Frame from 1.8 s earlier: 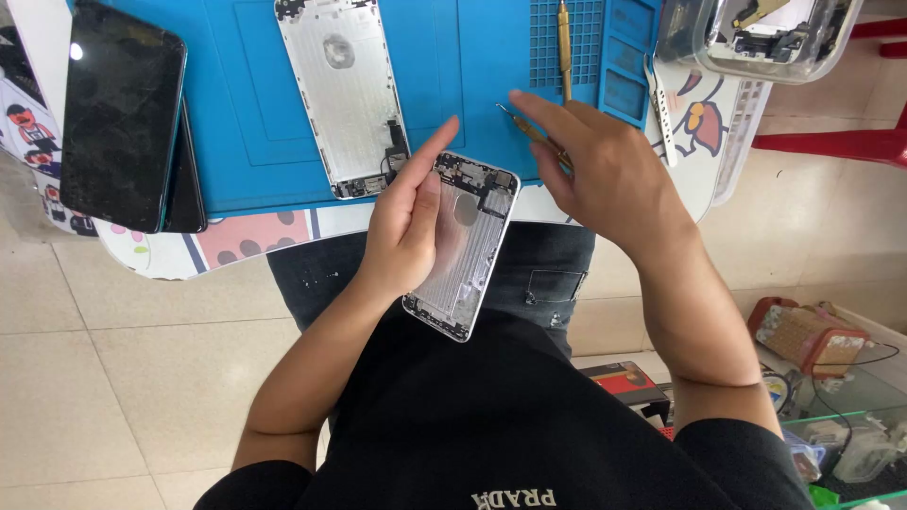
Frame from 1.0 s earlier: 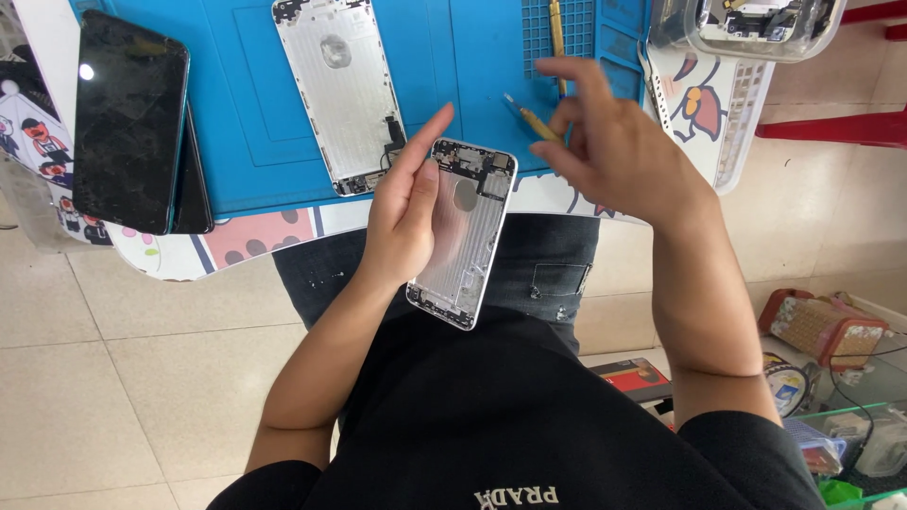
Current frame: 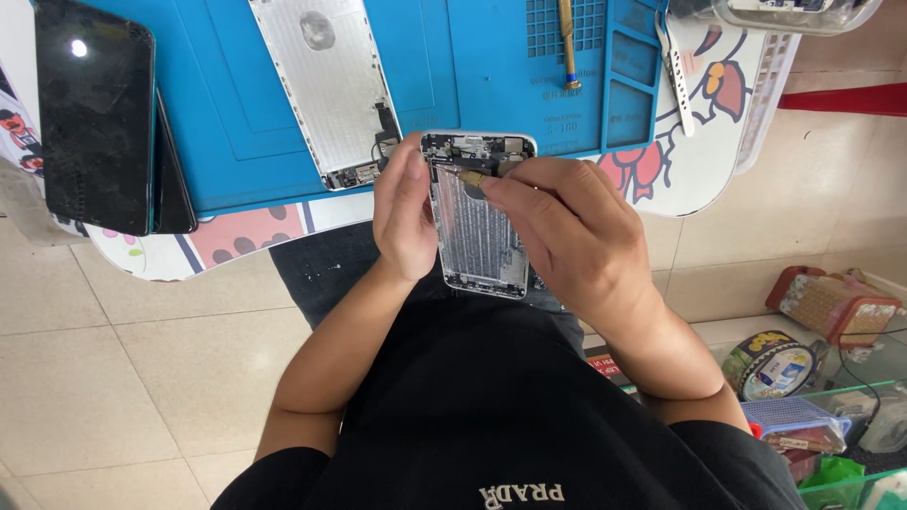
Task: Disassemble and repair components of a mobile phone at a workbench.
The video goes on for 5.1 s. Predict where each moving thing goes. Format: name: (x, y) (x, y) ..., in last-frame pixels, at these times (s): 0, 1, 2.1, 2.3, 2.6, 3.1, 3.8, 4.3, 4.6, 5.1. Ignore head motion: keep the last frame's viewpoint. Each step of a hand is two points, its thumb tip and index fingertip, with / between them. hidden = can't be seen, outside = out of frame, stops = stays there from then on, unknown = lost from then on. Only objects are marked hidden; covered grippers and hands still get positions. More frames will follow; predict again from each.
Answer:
silver phone housing with black components along the top: (479, 217) (455, 246) (454, 234) (455, 233) (453, 234) (433, 250) (423, 234) (425, 231) stops
gold precision screwdriver with a dark cap: (489, 186) hidden hidden hidden hidden (590, 76) (536, 140) (536, 129) hidden hidden
left hand: (410, 158)/(452, 138) (436, 139)/(488, 115) (398, 117)/(488, 108) (397, 117)/(485, 107) (396, 120)/(486, 104) (389, 148)/(455, 123) (394, 135)/(442, 108) stops
right hand: (503, 199)/(494, 177) (458, 229)/(391, 193) (455, 172)/(443, 163) (476, 148)/(479, 144) (452, 171)/(441, 153) (614, 93)/(586, 75) (532, 151)/(505, 102) (539, 140)/(512, 83) (536, 145)/(508, 100) (535, 136)/(507, 93)

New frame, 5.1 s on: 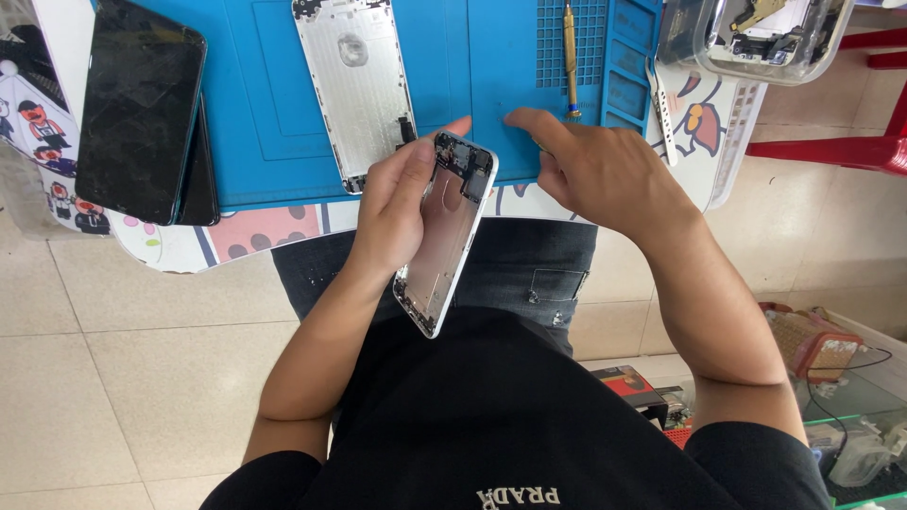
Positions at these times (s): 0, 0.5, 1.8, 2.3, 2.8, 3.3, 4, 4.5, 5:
silver phone housing with black components along the top: (446, 232) (445, 235) (489, 235) (509, 264) (510, 265) (508, 267) (503, 260) stops
gold precision screwdriver with a dark cap: hidden hidden (540, 237) (516, 261) (512, 262) (513, 261) (503, 252) stops
left hand: (426, 145)/(465, 126) (427, 144)/(467, 126) (441, 158)/(484, 147) (450, 193)/(503, 173) (443, 200)/(491, 174) (444, 202)/(494, 187) (443, 196)/(489, 179) (434, 194)/(484, 184) (434, 193)/(483, 181)
right hand: (544, 154)/(522, 114) (542, 159)/(511, 100) (549, 238)/(556, 215) (559, 319)/(539, 262) (554, 324)/(527, 260) (552, 331)/(527, 262) (545, 289)/(521, 259) (534, 285)/(516, 261) (534, 282)/(517, 261)

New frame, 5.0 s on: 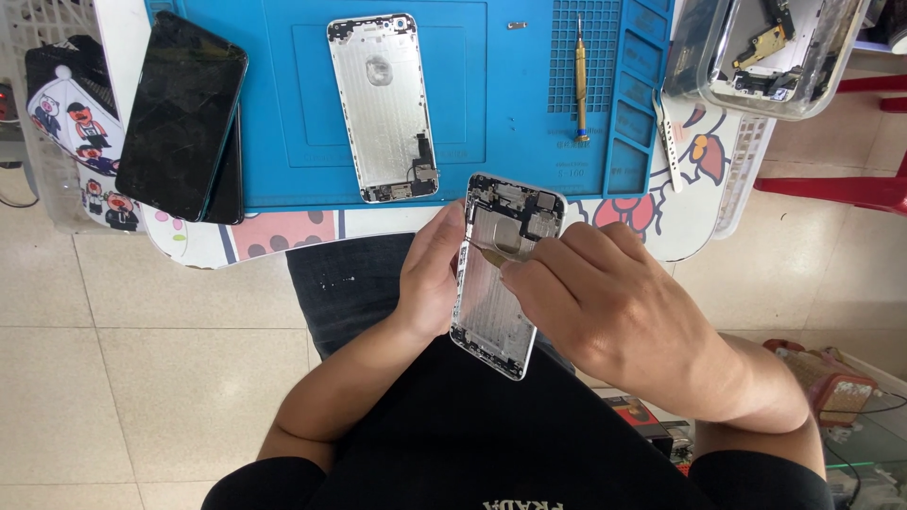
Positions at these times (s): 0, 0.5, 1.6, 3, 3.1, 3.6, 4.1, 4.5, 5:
silver phone housing with black components along the top: (505, 275) (504, 294) (487, 267) (485, 247) (484, 248) (482, 244) (486, 243) (485, 239) (462, 214)
gold precision screwdriver with a dark cap: (505, 264) hidden hidden hidden hidden hidden hidden hidden (602, 188)
left hand: (449, 210)/(496, 201) (473, 220)/(512, 225) (444, 193)/(487, 187) (444, 192)/(470, 174) (442, 186)/(465, 185) (437, 183)/(463, 172) (442, 178)/(474, 167) (438, 179)/(469, 161) (408, 164)/(442, 149)
right hand: (538, 298)/(523, 277) (543, 286)/(533, 266) (514, 264)/(474, 235) (456, 249)/(397, 215) (453, 251)/(401, 211) (458, 236)/(396, 204) (474, 230)/(416, 201) (481, 232)/(421, 204) (576, 197)/(594, 158)

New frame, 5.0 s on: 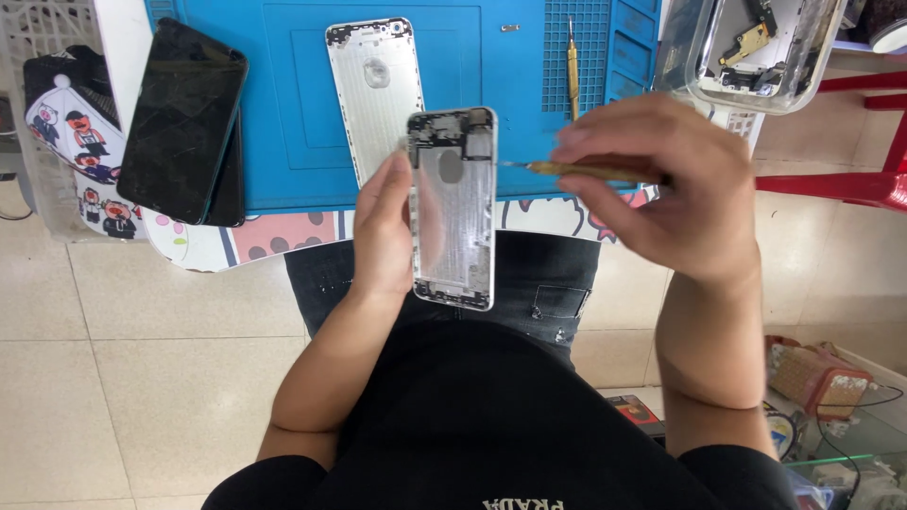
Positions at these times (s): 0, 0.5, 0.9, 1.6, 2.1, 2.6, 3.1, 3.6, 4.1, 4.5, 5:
silver phone housing with black components along the top: (453, 208) (445, 202) (449, 204) (458, 208) (458, 206) (464, 200) (474, 208) (470, 214) (471, 211) (473, 209) (317, 188)
gold precision screwdriver with a dark cap: (588, 170) (585, 152) (561, 141) (554, 141) (549, 140) (555, 100) (534, 123) stops
small black flex cable: hidden hidden hidden hidden hidden (441, 138) (465, 152) (462, 155) (464, 157) (485, 155) (469, 182)
left hand: (398, 160)/(431, 144) (394, 147)/(430, 132) (401, 150)/(438, 136) (410, 152)/(448, 137) (410, 149)/(447, 131) (408, 149)/(443, 126) (441, 169)/(468, 147) (442, 177)/(465, 149) (444, 170)/(473, 149) (441, 167)/(470, 146) (259, 153)/(273, 119)
right hand: (564, 182)/(579, 140) (566, 149)/(573, 137) (555, 156)/(548, 125) (560, 154)/(521, 117) (545, 159)/(529, 113) (555, 119)/(535, 98) (491, 160)/(490, 140) (469, 156)/(476, 152) (482, 156)/(489, 152) (512, 157)/(518, 154) (498, 175)/(501, 181)

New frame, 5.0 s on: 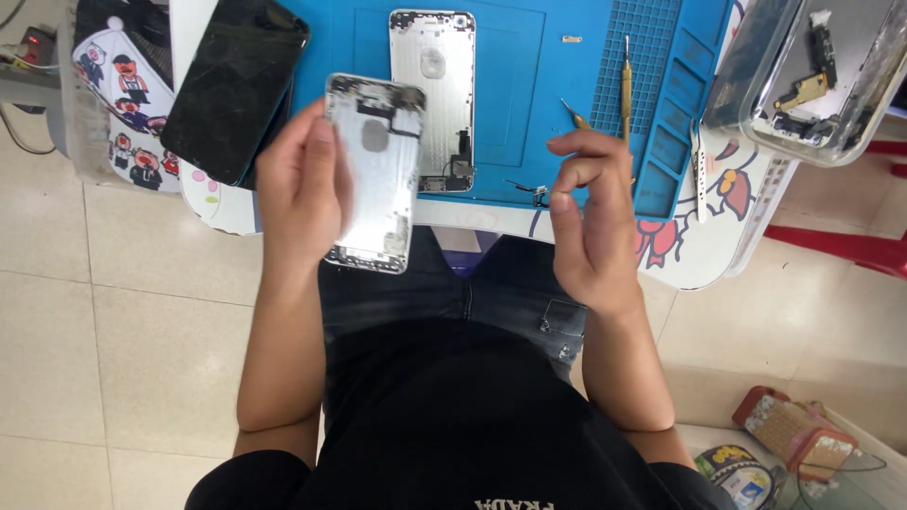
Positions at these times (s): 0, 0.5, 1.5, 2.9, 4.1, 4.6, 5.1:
silver phone housing with black components along the top: (373, 173) (320, 141) (343, 122) (355, 128) stops
small black flex cable: (530, 191) (465, 232) (501, 214) (514, 94) stops
tiny metal phone part: hidden hidden hidden hidden hidden (518, 250) (500, 233)
left hand: (325, 130)/(343, 99) (273, 100)/(245, 46) (384, 143)/(364, 105) (337, 118)/(325, 100) (522, 251)/(516, 239) (516, 258)/(513, 246) (495, 233)/(490, 223)
right hand: (559, 189)/(561, 195) (489, 228)/(489, 231) (521, 211)/(521, 213) (422, 157)/(413, 137) (529, 237)/(522, 231) (524, 246)/(520, 235) (507, 231)/(523, 200)

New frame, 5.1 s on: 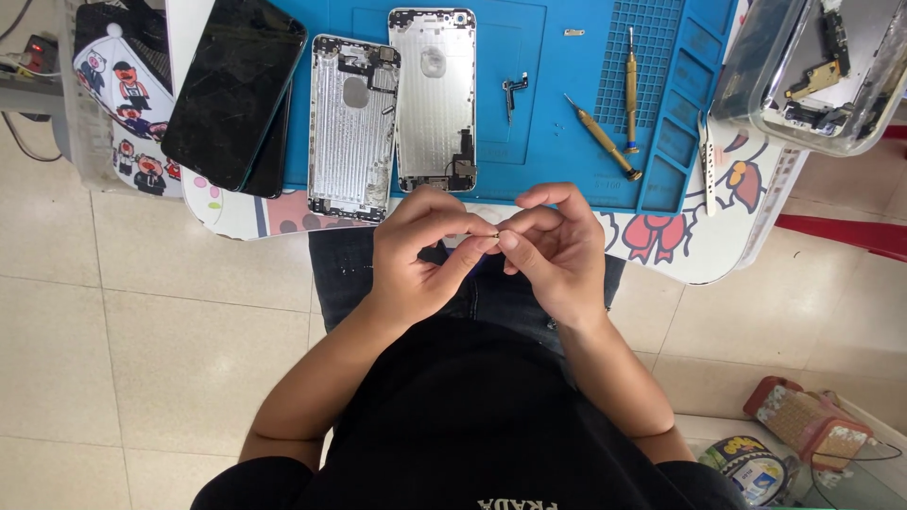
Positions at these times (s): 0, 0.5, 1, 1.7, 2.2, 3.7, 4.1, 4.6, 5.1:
tiny metal phone part: (497, 237) (503, 245) (497, 245) (501, 271) (500, 280) (560, 235) (543, 225) (461, 185) (445, 160)
left hand: (492, 237)/(486, 228) (493, 253)/(493, 231) (488, 253)/(489, 231) (503, 287)/(495, 255) (502, 287)/(495, 260) (470, 198)/(464, 191) (451, 212)/(448, 180) (394, 218)/(403, 184) (414, 187)/(389, 146)
right hand: (505, 234)/(521, 202) (518, 241)/(522, 199) (507, 243)/(507, 208) (516, 267)/(515, 227) (508, 265)/(519, 215) (568, 235)/(606, 205) (552, 222)/(586, 199) (470, 185)/(495, 161) (455, 161)/(478, 140)

